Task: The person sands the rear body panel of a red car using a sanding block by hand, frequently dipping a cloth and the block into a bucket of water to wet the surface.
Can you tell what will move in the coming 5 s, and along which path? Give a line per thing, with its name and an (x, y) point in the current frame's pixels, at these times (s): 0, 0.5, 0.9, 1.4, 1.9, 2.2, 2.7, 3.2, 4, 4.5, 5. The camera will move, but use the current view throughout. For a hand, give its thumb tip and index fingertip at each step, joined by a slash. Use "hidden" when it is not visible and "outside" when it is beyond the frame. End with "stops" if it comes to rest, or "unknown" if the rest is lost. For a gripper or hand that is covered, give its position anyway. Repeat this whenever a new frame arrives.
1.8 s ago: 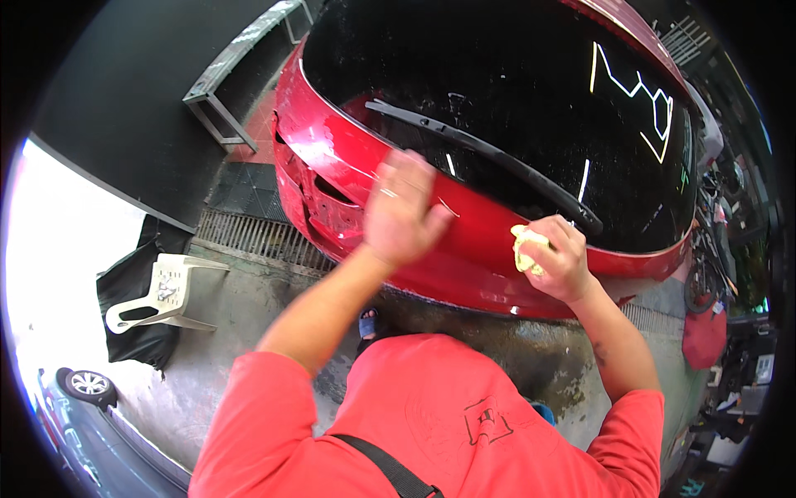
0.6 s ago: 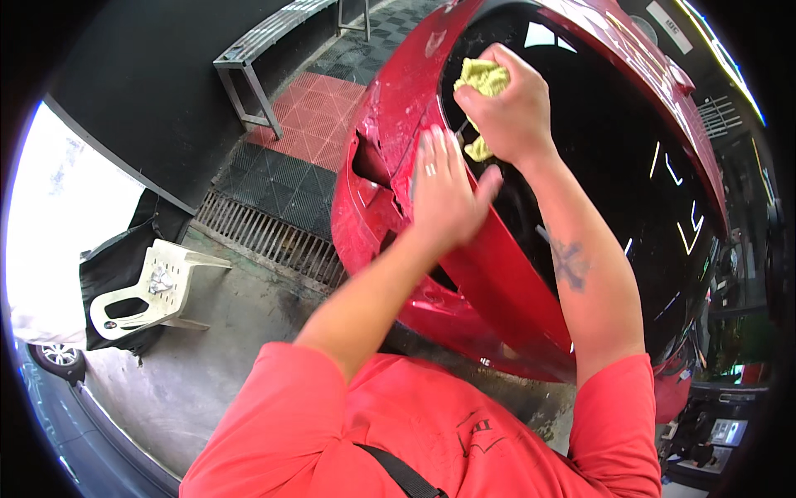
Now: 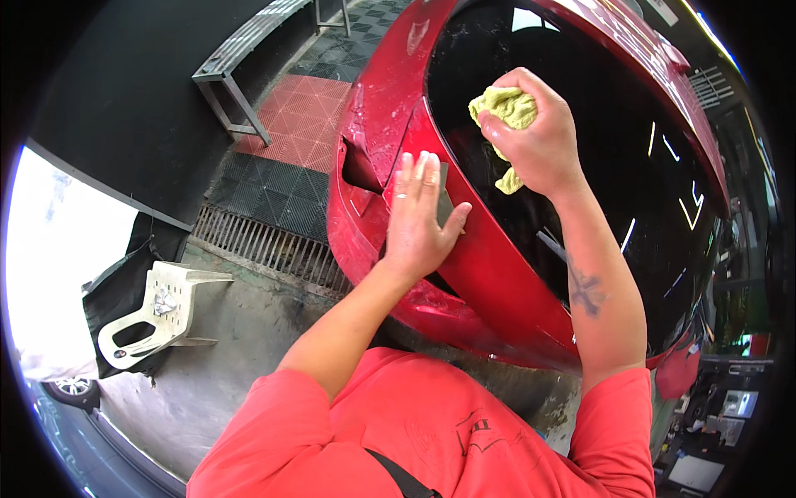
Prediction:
yellow cloth: (504, 112) (639, 230) (615, 319) (577, 469) outside outside outside (526, 468) (509, 442) (531, 467) (553, 461)
grey sandpaper sheet: (440, 199) (432, 209) (420, 186) (578, 424) (590, 491) (584, 485) (571, 444) (527, 443) (537, 443) (544, 443) (476, 454)
left hand: (462, 209)/(429, 157) (400, 238)/(398, 206) (374, 167)/(374, 149) (566, 388)/(579, 407) (601, 475)/(595, 472) (581, 477)/(585, 472) (569, 449)/(568, 444) (524, 447)/(530, 439) (506, 435)/(506, 432) (545, 447)/(540, 441) (377, 496)/(370, 487)
right hand: (485, 119)/(495, 100) (644, 222)/(650, 200) (635, 320)/(646, 300) (588, 474)/(593, 431) outside/(592, 495) outside/(586, 491) outside (531, 464)/(528, 463) (507, 446)/(504, 445) (537, 466)/(534, 463) (559, 460)/(563, 451)

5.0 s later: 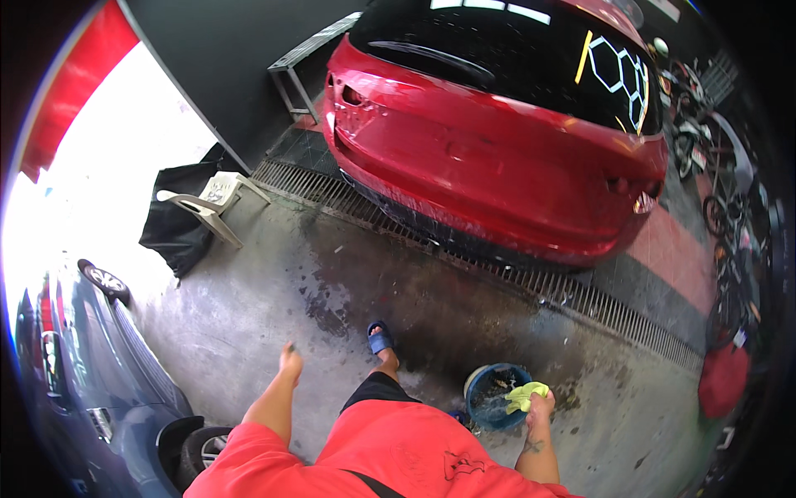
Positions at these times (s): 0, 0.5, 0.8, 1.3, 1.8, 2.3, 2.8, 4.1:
yellow cloth: (524, 396) (504, 113) (408, 21) (394, 52) (370, 44) (360, 22) (367, 24) (369, 25)
grey sandpaper sheet: (395, 296) (295, 251) (309, 184) (297, 179) (323, 109) (350, 53) (353, 57) (341, 63)
left hand: (297, 350)/(296, 344) (286, 238)/(292, 242) (294, 173)/(304, 174) (285, 174)/(290, 172) (351, 64)/(340, 61) (364, 51)/(343, 50) (363, 56)/(342, 53) (349, 64)/(342, 54)
right hand: (531, 394)/(537, 384) (535, 85)/(538, 80) (406, 12)/outside (384, 45)/(392, 39) (373, 48)/(365, 37) (358, 27)/(357, 18) (363, 29)/(364, 20) (367, 30)/(367, 21)

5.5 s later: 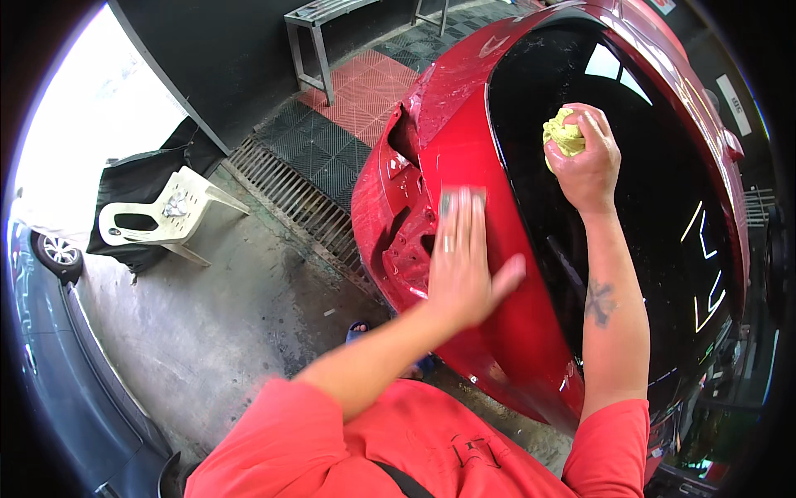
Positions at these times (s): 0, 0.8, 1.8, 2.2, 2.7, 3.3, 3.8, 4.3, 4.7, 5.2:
yellow cloth: (563, 133) (560, 128) (563, 136) (564, 138) (559, 131) (535, 140) (532, 140) (530, 136) (533, 140) (534, 129)
grey sandpaper sheet: (463, 199) (457, 227) (445, 129) (441, 137) (442, 189) (468, 172) (484, 214) (480, 170) (483, 174) (475, 108)
left hand: (517, 243)/(473, 181) (512, 279)/(463, 226) (461, 171)/(451, 117) (448, 190)/(442, 134) (482, 252)/(452, 186) (514, 216)/(467, 160) (519, 249)/(488, 182) (520, 218)/(482, 156) (513, 213)/(483, 149) (507, 128)/(469, 78)
right hand: (551, 139)/(565, 124) (550, 128)/(564, 111) (552, 140)/(567, 127) (556, 145)/(570, 131) (548, 138)/(556, 114) (527, 147)/(535, 124) (529, 148)/(535, 125) (525, 145)/(532, 123) (528, 147)/(535, 123) (529, 136)/(535, 111)

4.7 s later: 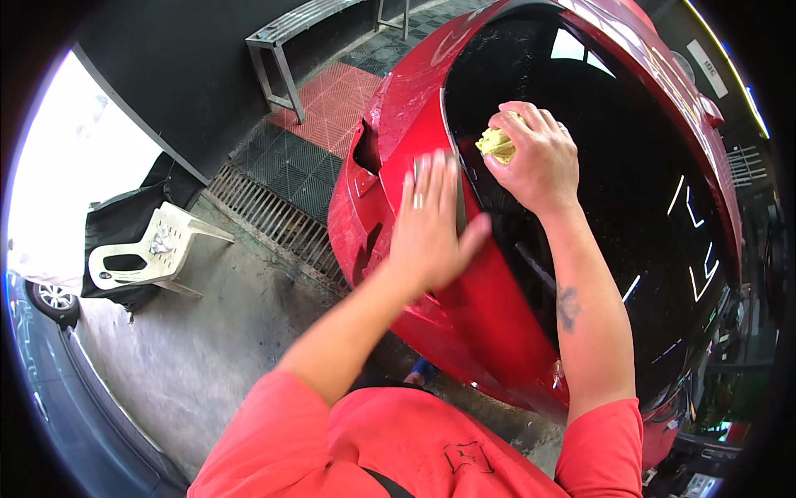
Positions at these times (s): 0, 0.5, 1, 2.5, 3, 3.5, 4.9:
yellow cloth: (498, 143) (497, 131) (501, 143) (501, 137) (504, 140) (273, 199) (527, 102)
grey sandpaper sheet: (450, 184) (436, 117) (428, 123) (402, 197) (410, 240) hidden (443, 182)
left hand: (485, 221)/(447, 159) (471, 133)/(426, 86) (454, 150)/(426, 103) (455, 233)/(416, 197) (405, 262)/(410, 242) (256, 173)/(313, 165) (516, 114)/(532, 100)
right hand: (494, 151)/(497, 125) (493, 139)/(495, 114) (498, 148)/(501, 124) (496, 135)/(499, 114) (497, 136)/(501, 115) (263, 202)/(276, 170) (408, 206)/(434, 178)

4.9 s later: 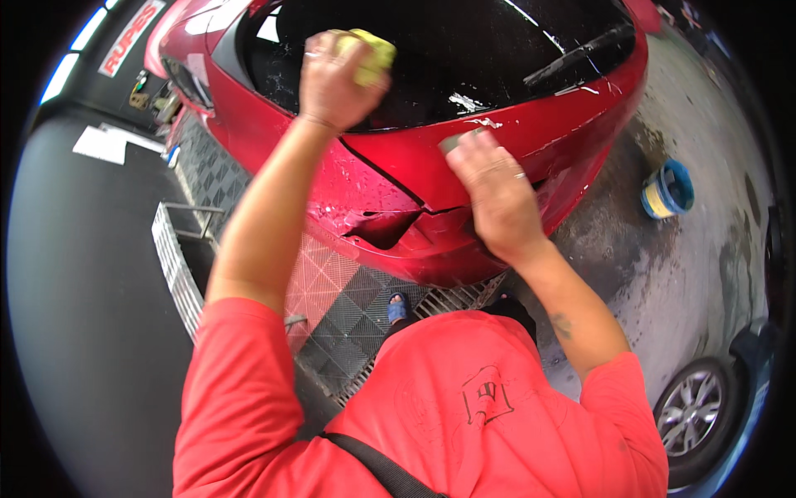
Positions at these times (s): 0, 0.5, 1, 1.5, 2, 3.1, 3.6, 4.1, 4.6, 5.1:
yellow cloth: (368, 55) (330, 67) (329, 66) (328, 66) hidden hidden (330, 56) (324, 44) (340, 42) (322, 51)
grey sandpaper sheet: (458, 143) (427, 153) (441, 168) (386, 125) (412, 130) (440, 162) (384, 124) (408, 124) (432, 124) (457, 126)
left hand: (378, 68)/(369, 48) (337, 56)/(328, 31) (326, 54)/(316, 28) (337, 56)/(326, 31) (337, 58)/(326, 31) (331, 53)/(321, 27) (336, 57)/(327, 30) (334, 52)/(325, 31) (349, 53)/(342, 31) (332, 59)/(326, 39)
right hand: (477, 182)/(454, 151) (432, 200)/(412, 165) (443, 208)/(415, 174) (392, 171)/(369, 138) (414, 178)/(395, 140) (440, 210)/(417, 176) (388, 172)/(368, 139) (409, 182)/(427, 141) (512, 133)/(549, 122) (423, 155)/(461, 128)

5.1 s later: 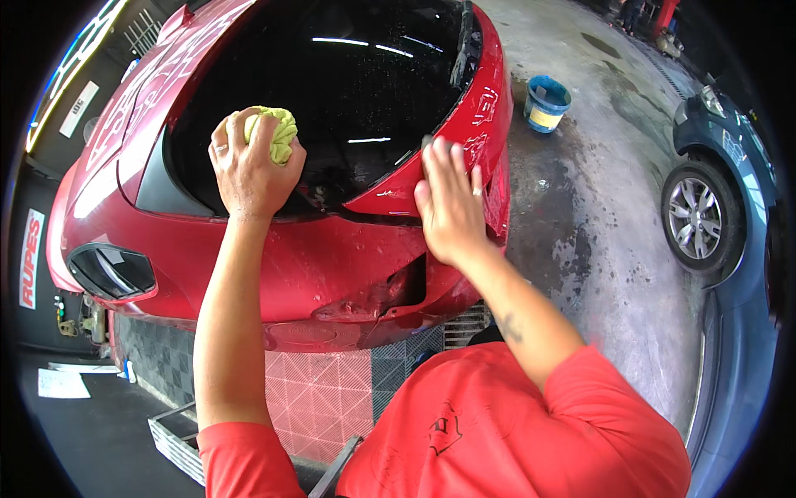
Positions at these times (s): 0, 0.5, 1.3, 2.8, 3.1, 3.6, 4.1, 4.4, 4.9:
yellow cloth: (274, 132) (398, 160) (397, 131) (409, 123) (399, 125) (365, 120) (371, 117) (369, 117) (433, 138)
grey sandpaper sheet: (429, 144) hidden hidden (518, 207) (462, 226) (425, 223) (365, 219) hidden hidden
left hand: (287, 138)/(274, 118) (418, 168)/(408, 153) (403, 143)/(406, 129) (411, 139)/(415, 121) (408, 138)/(408, 120) (378, 130)/(372, 113) (385, 126)/(377, 111) (382, 127)/(377, 111) (441, 149)/(435, 140)
right hand: (416, 186)/(431, 146) (542, 116)/(538, 102) (469, 143)/(485, 119) (525, 203)/(516, 179) (471, 252)/(451, 218) (450, 251)/(420, 222) (400, 244)/(374, 209) (539, 183)/(543, 158) (494, 138)/(507, 124)

